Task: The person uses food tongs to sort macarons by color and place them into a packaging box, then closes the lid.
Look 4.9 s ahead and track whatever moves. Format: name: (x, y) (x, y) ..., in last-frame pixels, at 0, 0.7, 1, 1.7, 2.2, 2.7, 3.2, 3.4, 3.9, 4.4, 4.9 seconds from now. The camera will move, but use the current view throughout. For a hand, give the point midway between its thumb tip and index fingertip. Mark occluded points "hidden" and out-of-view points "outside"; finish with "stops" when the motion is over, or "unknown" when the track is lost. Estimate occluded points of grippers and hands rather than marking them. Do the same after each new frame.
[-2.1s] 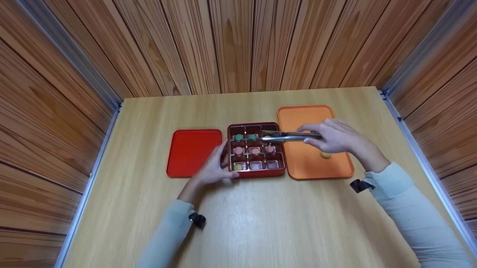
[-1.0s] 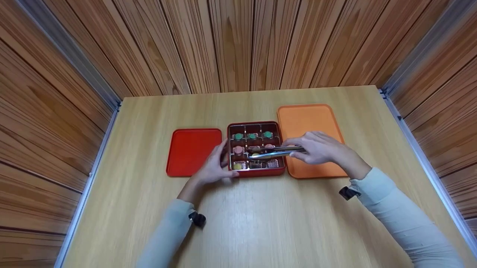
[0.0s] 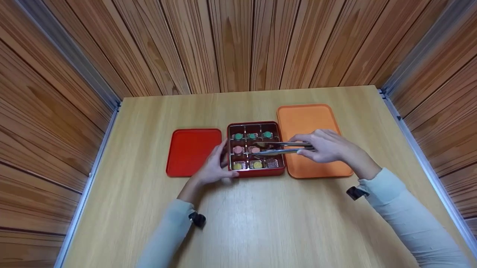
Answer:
metal food tongs: (285, 148) (310, 143) (322, 143) (344, 147) (348, 149) (347, 150) (348, 149) (348, 149) (349, 147) (339, 144) (328, 139)
right hand: (297, 150) (322, 147) (332, 146) (354, 151) (358, 152) (357, 154) (358, 154) (358, 155) (359, 153) (350, 149) (340, 144)

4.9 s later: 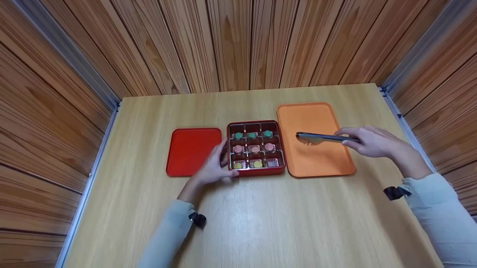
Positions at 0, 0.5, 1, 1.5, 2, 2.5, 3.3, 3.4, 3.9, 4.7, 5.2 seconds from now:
metal food tongs: (329, 138) (318, 137) (305, 140) (297, 148) (294, 151) (294, 150) (298, 144) (301, 142) (318, 134) (340, 122) (357, 117)
yellow macaron: hidden hidden (280, 146) (273, 154) (272, 159) (272, 161) stops
right hand: (341, 142) (331, 141) (317, 144) (309, 150) (307, 153) (307, 153) (309, 147) (311, 146) (329, 140) (347, 127) (360, 119)

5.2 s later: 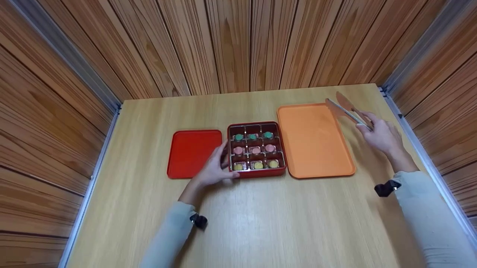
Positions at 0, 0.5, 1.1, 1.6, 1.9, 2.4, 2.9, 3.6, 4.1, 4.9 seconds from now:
metal food tongs: (356, 118) (361, 123) (362, 126) (362, 127) (362, 129) (366, 134) stops
left hand: (238, 156) (238, 156) (238, 156) (238, 156) (238, 156) (238, 155) (237, 150) (222, 141) (207, 142) (182, 156)
right hand: (360, 119) (367, 122) (368, 128) (368, 133) (368, 134) (370, 128) (361, 117) (322, 113) (294, 113) (245, 118)

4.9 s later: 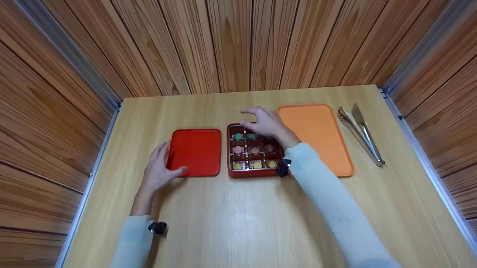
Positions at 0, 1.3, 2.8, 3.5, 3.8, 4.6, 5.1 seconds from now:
red square box lid: (195, 153) (195, 153) (191, 157) (187, 153) (187, 149) (206, 136) (224, 130)
left hand: (181, 154) (179, 162) (179, 167) (181, 167) (181, 165) (199, 153) (218, 146)
right hand: (244, 118) (202, 132) (210, 153) (207, 150) (206, 144) (228, 128) (247, 122)

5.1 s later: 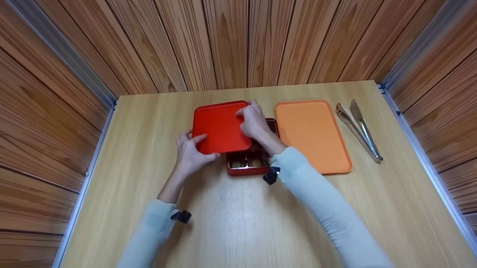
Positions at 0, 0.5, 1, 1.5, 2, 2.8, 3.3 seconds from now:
red square box lid: (221, 127) (239, 126) (249, 126) (250, 125) (250, 123) (251, 120) (250, 117)
left hand: (215, 144) (233, 142) (243, 142) (242, 141) (238, 134) (231, 123) (230, 118)
right hand: (245, 119) (261, 117) (271, 117) (273, 110) (272, 109) (273, 101) (277, 104)

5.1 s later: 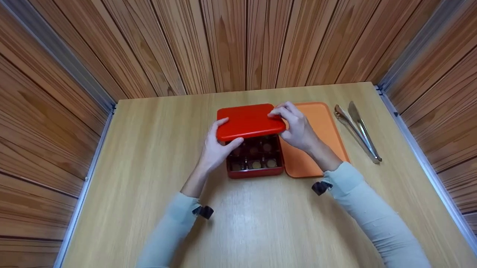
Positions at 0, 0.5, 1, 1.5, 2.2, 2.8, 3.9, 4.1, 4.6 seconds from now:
red square box lid: (250, 122) (248, 123) (249, 125) (250, 136) (252, 144) stops
left hand: (239, 128) (241, 130) (241, 134) (243, 147) (244, 156) (244, 159) (244, 140) stops
right hand: (276, 122) (269, 124) (267, 133) (267, 145) (268, 154) (268, 156) (268, 135) stops

